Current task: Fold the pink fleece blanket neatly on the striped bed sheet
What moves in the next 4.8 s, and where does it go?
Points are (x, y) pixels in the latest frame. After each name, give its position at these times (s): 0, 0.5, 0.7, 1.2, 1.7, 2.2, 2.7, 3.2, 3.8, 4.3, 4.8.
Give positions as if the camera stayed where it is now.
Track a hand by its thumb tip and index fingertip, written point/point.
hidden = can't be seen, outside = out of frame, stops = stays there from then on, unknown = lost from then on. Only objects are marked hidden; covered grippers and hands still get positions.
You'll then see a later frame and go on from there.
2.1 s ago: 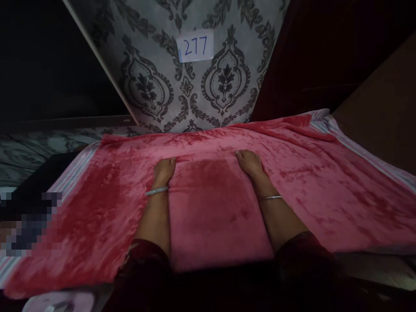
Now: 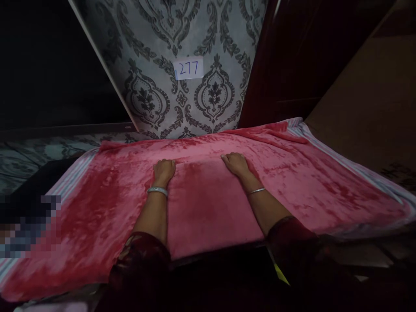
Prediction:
folded pink fleece blanket: (208, 201) (208, 201) (208, 201) (208, 201) (208, 201) (208, 201) (208, 201) (207, 197) (209, 202) (198, 118) (205, 172)
left hand: (174, 161)/(173, 165) (170, 161)/(171, 166) (176, 157)/(175, 159) (187, 165)/(183, 167) (167, 162)/(165, 169) stops
right hand: (222, 156)/(226, 161) (223, 156)/(226, 161) (223, 156)/(226, 160) (224, 157)/(226, 161) (226, 156)/(227, 160) (232, 175)/(227, 174) (240, 191)/(237, 192) (241, 161)/(243, 156) (239, 159)/(241, 160) (263, 114)/(268, 95) (261, 182)/(261, 169)

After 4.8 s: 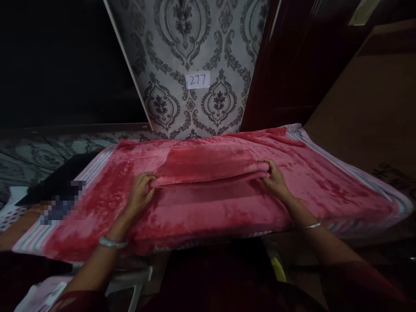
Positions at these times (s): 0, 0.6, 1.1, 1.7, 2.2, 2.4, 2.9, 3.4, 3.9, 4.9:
left hand: (154, 186)/(156, 182) (173, 166)/(176, 160) (190, 157)/(186, 150) unknown
right hand: (257, 174)/(257, 164) (240, 160)/(238, 151) (224, 154)/(225, 149) (224, 154)/(225, 150) (198, 154)/(196, 148) (191, 162)/(189, 156) (235, 157)/(237, 152) (213, 145)/(210, 140) (217, 149)/(218, 150) (207, 178)/(207, 167)

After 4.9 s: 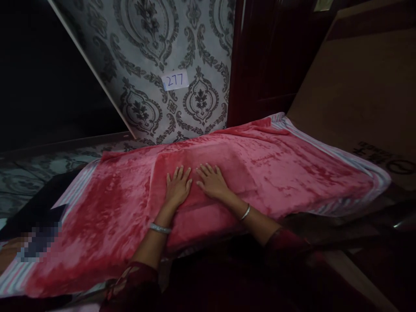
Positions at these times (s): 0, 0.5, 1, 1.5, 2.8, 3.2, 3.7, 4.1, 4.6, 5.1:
left hand: (190, 180)/(190, 170) (190, 180)/(189, 169) (213, 182)/(210, 170) (183, 185)/(181, 174) (172, 153)/(172, 150) (174, 158)/(174, 155) (172, 156)/(169, 151) (169, 157)/(169, 154) stops
right hand: (199, 181)/(198, 170) (237, 173)/(240, 163) (213, 174)/(210, 165) (209, 175)/(208, 166) (178, 161)/(175, 155) (203, 153)/(205, 150) (215, 147)/(218, 144) (173, 159)/(172, 156) (217, 149)/(219, 147) (190, 167)/(189, 160)

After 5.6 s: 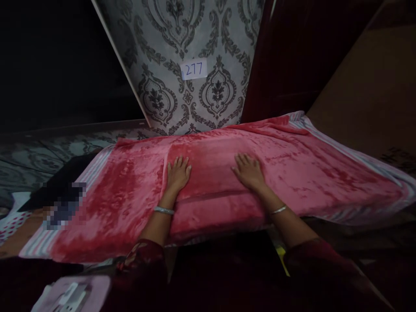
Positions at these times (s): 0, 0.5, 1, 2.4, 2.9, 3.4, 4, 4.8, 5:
folded pink fleece blanket: (209, 166) (209, 166) (209, 166) (219, 182) (219, 184) (218, 184) stops
left hand: (189, 166)/(187, 158) (183, 171)/(184, 161) (186, 184)/(185, 172) unknown
right hand: (232, 167)/(233, 157) (222, 182)/(218, 168) (236, 190)/(235, 173) (257, 129)/(254, 133) (241, 148)/(241, 148) (245, 147)/(244, 150) (213, 159)/(214, 152) (235, 152)/(237, 149) (225, 150)/(226, 144)

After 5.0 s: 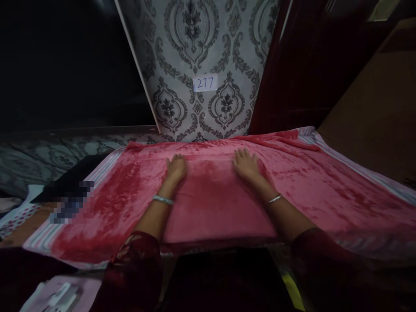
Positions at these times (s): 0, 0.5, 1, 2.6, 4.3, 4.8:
folded pink fleece blanket: (217, 196) (217, 196) (217, 196) (217, 196) (220, 177) (219, 180)
left hand: (184, 161)/(185, 159) (190, 170)/(189, 164) (190, 169)/(190, 163) (193, 165)/(193, 160) (176, 149)/(169, 144) (177, 178)/(169, 169)
right hand: (231, 160)/(232, 153) (208, 170)/(209, 162) (256, 166)/(260, 158) (197, 170)/(194, 163) (254, 149)/(253, 143) (260, 176)/(261, 167)

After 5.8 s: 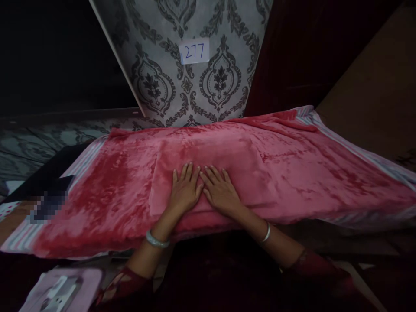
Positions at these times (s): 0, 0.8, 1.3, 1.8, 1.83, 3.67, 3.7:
left hand: (202, 183)/(200, 168) (195, 164)/(195, 151) (197, 146)/(197, 143) (177, 142)/(174, 146) (177, 142)/(174, 146) (163, 151)/(162, 150) (163, 151)/(162, 150)
right hand: (202, 189)/(197, 174) (238, 162)/(237, 149) (199, 148)/(197, 144) (228, 139)/(228, 142) (229, 139)/(229, 142) (204, 138)/(205, 127) (195, 141)/(196, 130)

